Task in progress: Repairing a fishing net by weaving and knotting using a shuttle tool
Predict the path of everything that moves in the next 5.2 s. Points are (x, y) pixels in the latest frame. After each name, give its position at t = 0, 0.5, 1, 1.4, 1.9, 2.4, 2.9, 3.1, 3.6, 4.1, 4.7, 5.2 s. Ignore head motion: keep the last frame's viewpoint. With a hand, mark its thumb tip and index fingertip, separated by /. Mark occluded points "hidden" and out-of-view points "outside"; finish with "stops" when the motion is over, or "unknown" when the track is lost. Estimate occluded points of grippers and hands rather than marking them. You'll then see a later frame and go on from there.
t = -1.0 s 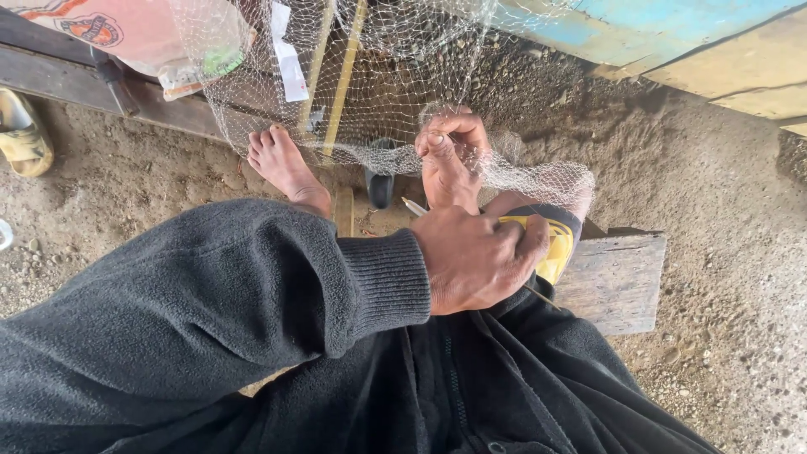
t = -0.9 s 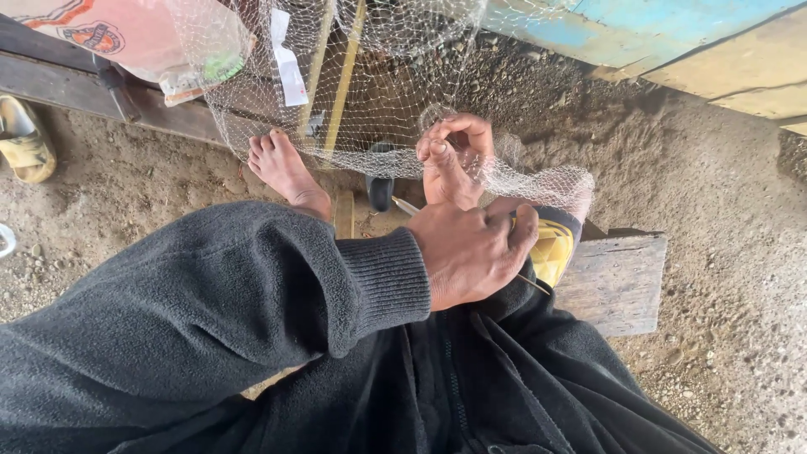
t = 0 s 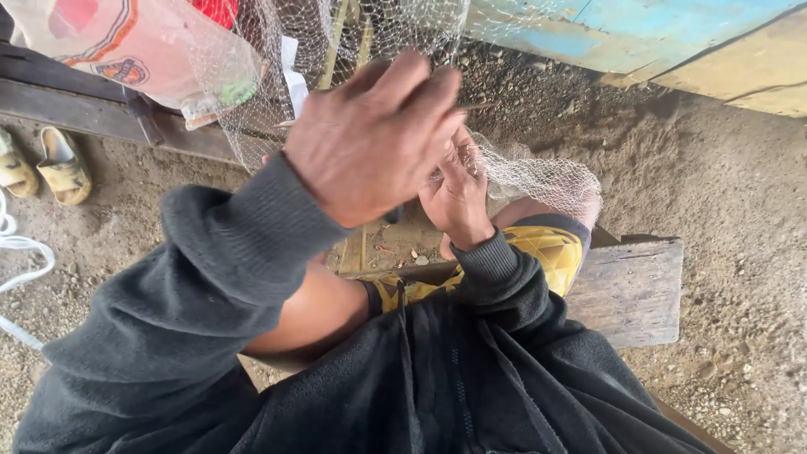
white mesh fishing net: (391, 44) (403, 90) (405, 78) (408, 77) (396, 116) (403, 108) (407, 111) (406, 110) (409, 105) (405, 122) stops
slim wooden netting shuttle: (366, 124) (340, 140) (377, 140) (390, 139) (450, 250) (348, 172) (361, 170) (360, 170) (354, 160) (335, 182) (339, 166) (347, 177)
left hand: (464, 117)/(453, 88) (388, 140)/(398, 124) (413, 136)/(441, 111) (454, 150)/(467, 127) (530, 287)/(525, 291) (390, 166)/(386, 163) (403, 173)/(402, 164) (407, 170)/(413, 171) (416, 151)/(400, 163) (393, 177)/(386, 181) (405, 151)/(370, 174) (410, 181)/(394, 196)
right hand: (452, 150)/(439, 134) (446, 138)/(438, 140) (444, 138)/(434, 132) (433, 142)/(426, 137) (433, 147)/(427, 148) (436, 148)/(430, 152) (441, 147)/(430, 151) (441, 146)/(431, 149) (432, 159)/(430, 153) (421, 166)/(427, 160) stops

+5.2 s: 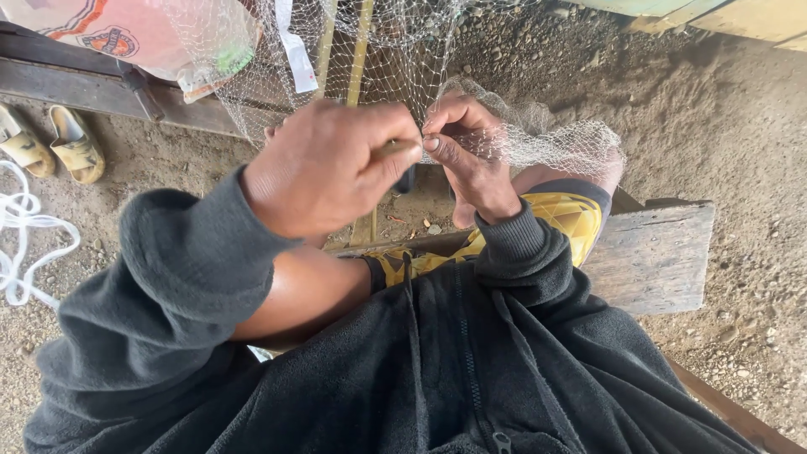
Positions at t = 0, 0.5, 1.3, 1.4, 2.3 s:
white mesh fishing net: (406, 82) (405, 89) (408, 98) (409, 97) (403, 75)
slim wooden netting shuttle: (343, 149) (392, 233) (420, 238) (425, 238) (352, 149)
left hand: (412, 151)/(395, 168) (442, 221)/(443, 199) (470, 227)/(470, 201) (473, 229)/(474, 203) (443, 172)/(405, 133)
right hand: (427, 138)/(432, 132) (428, 153)/(436, 147) (440, 153)/(448, 157) (436, 151)/(444, 156) (445, 147)/(463, 132)

